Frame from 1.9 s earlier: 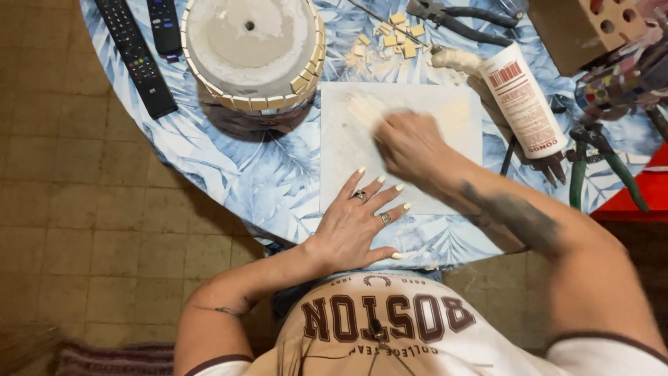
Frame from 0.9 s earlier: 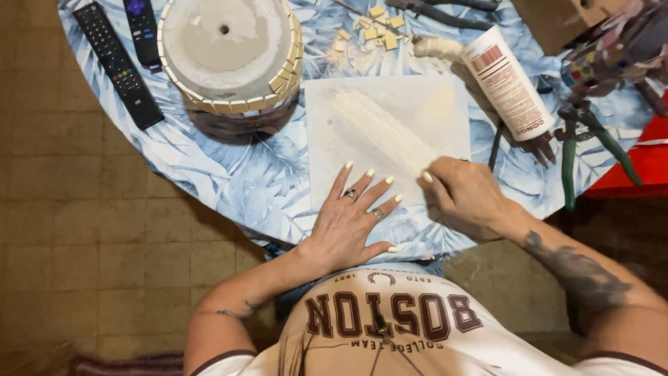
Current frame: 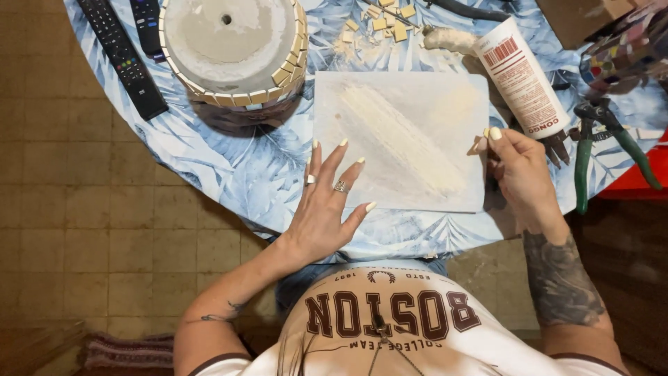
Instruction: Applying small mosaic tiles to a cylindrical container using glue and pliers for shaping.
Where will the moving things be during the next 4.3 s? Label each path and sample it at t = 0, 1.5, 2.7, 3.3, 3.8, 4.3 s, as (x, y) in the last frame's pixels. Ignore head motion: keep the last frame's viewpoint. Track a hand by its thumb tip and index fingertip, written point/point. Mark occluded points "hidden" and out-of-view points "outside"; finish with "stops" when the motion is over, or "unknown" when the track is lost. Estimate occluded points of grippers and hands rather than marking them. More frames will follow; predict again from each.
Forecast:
white sandpaper sheet: (400, 141) (422, 168) (398, 136) stops
small yellow mosaic tile: (485, 134) (493, 169) (436, 150) (412, 148) (408, 158) hidden
left hand: (371, 204)/(362, 163) (369, 117)/(394, 78) (408, 187)/(405, 129) (397, 164)/(410, 142) (397, 164)/(404, 147) (390, 199)/(396, 173)
right hand: (492, 130)/(477, 146) (499, 167)/(485, 180) (442, 153)/(423, 160) (416, 145)/(402, 160) (415, 149)/(408, 166) (427, 170)/(438, 173)

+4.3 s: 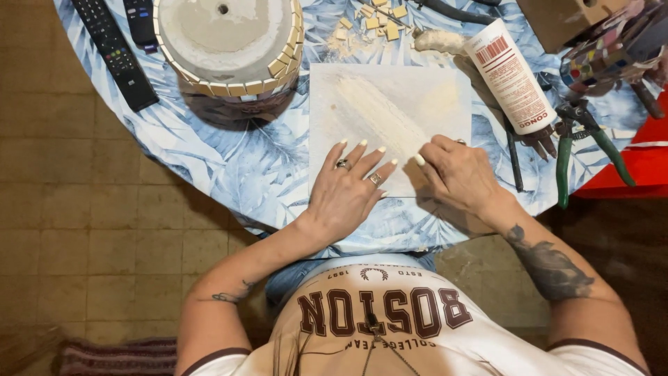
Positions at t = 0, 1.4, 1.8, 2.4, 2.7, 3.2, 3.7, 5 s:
left hand: (384, 190)/(391, 165) (386, 216)/(384, 172) (385, 220)/(384, 172) (387, 222)/(387, 172) (389, 220)/(387, 172) (400, 189)/(401, 149) (393, 161)/(413, 134) (393, 189)/(394, 163)
right hand: (420, 163)/(430, 165) (342, 96)/(350, 99) (422, 167)/(428, 172) (434, 176)/(442, 182) (340, 92)/(348, 95) (437, 159)/(438, 176) (417, 139)/(421, 169) (409, 157)/(419, 170)

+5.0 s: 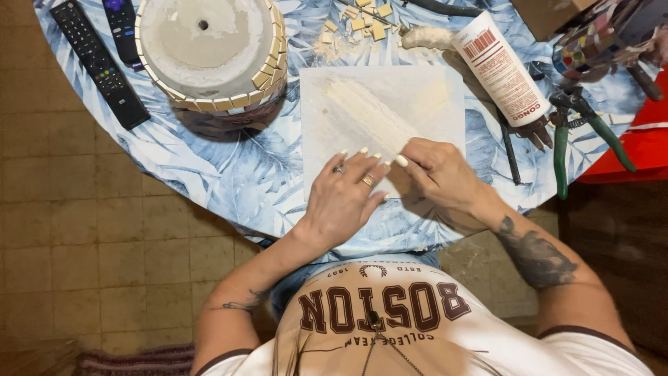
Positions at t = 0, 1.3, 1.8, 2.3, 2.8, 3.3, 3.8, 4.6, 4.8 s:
left hand: (386, 192)/(386, 166) (388, 229)/(381, 174) (386, 235)/(381, 174) (385, 235)/(383, 174) (383, 236)/(381, 175) (384, 239)/(379, 176) (381, 239)/(380, 175) (400, 205)/(396, 164) (389, 174)/(395, 138)
right hand: (400, 159)/(411, 171) (320, 97)/(330, 99) (382, 145)/(390, 149) (423, 172)/(431, 176) (346, 116)/(357, 119) (347, 118)/(358, 119) (420, 171)/(429, 177) (425, 162)/(430, 180) (408, 148)/(405, 174)

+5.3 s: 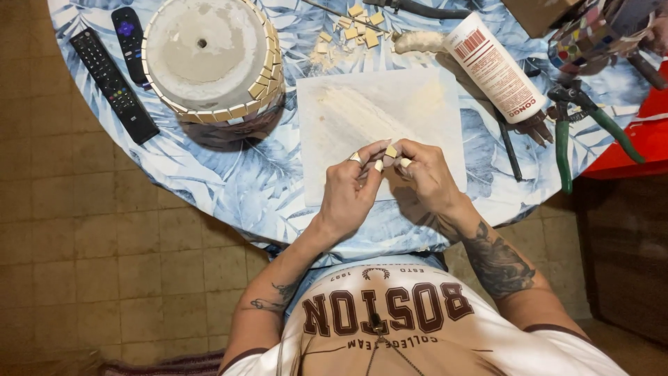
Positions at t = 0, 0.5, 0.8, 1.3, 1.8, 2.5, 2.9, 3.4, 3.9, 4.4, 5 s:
small yellow mosaic tile: (391, 151) (376, 162) (375, 170) (296, 151) (234, 132) (245, 128) (242, 125) (225, 108) stops
left hand: (375, 168)/(386, 143) (379, 172)/(373, 151) (374, 175)/(371, 167) (295, 148)/(303, 156) (233, 136)/(250, 135) (258, 140)/(266, 132) (255, 147)/(261, 132) (239, 147)/(250, 135) (216, 139)/(215, 126) (224, 131)/(221, 117) (228, 129)/(220, 111)
right hand: (401, 166)/(395, 174) (390, 162)/(384, 160) (388, 169)/(385, 171) (305, 151)/(304, 148) (254, 130)/(250, 122) (263, 131)/(250, 119) (262, 128)/(248, 117) (249, 101)/(235, 95) (254, 90)/(228, 92) (241, 101)/(226, 75) (248, 101)/(242, 88)

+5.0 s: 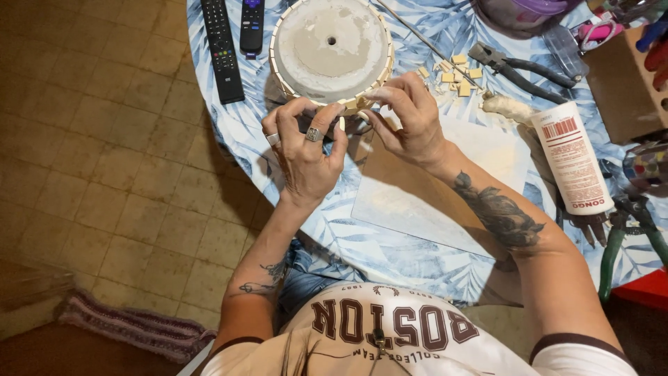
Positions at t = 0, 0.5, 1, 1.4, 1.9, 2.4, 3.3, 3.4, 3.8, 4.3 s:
long thin wooden stick: (424, 41) (424, 41) (424, 30) (449, 75) (503, 174) (491, 175) (481, 181) (482, 183) (482, 186) (482, 189)
left hand: (336, 123)/(341, 107) (340, 118)/(344, 106) (400, 158)/(407, 142) (353, 139)/(350, 122) (346, 136)/(343, 116) (349, 133)/(345, 113) (345, 112)/(341, 106) (346, 109)/(343, 105) stops
right hand: (364, 106)/(368, 94) (368, 123)/(366, 117) (467, 74)/(464, 65) (465, 28)/(473, 34) (418, 138)/(413, 136) (415, 132)/(409, 133) (410, 137)/(403, 137) stops

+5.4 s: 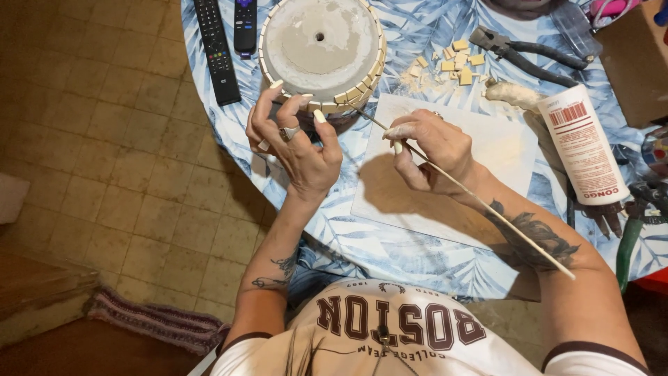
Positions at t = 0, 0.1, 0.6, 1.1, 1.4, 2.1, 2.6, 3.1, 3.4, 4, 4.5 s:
small yellow mosaic tile: (340, 98) (340, 98) (341, 100) (342, 112) (360, 129) (456, 173) (469, 187) (454, 195) (461, 194) stops
long thin wooden stick: (466, 191) (464, 192) (464, 192) (458, 144) (455, 123) (458, 90) stops
white Congo glue bottle: (582, 145) (582, 145) (582, 145) (582, 145) (582, 145) (582, 145) (582, 145) (587, 143) (627, 122) (642, 166) (637, 163)
left hand: (317, 116)/(306, 103) (318, 115)/(309, 104) (337, 109)/(337, 98) (333, 107)/(334, 111) (350, 125)/(349, 133) (430, 169)/(440, 167) (449, 187)/(457, 180) (441, 193)/(437, 192) (448, 190)/(444, 186) (454, 193)/(442, 192) (452, 192)/(448, 186)
right hand: (395, 140)/(388, 139) (395, 140)/(388, 140) (395, 139)/(386, 139) (472, 61)/(471, 82) (465, 84)/(464, 81) (449, 169)/(451, 160) (464, 181)/(472, 161) (558, 169)/(631, 149) (582, 148)/(628, 124) (583, 188)/(629, 148) (577, 188)/(665, 152)

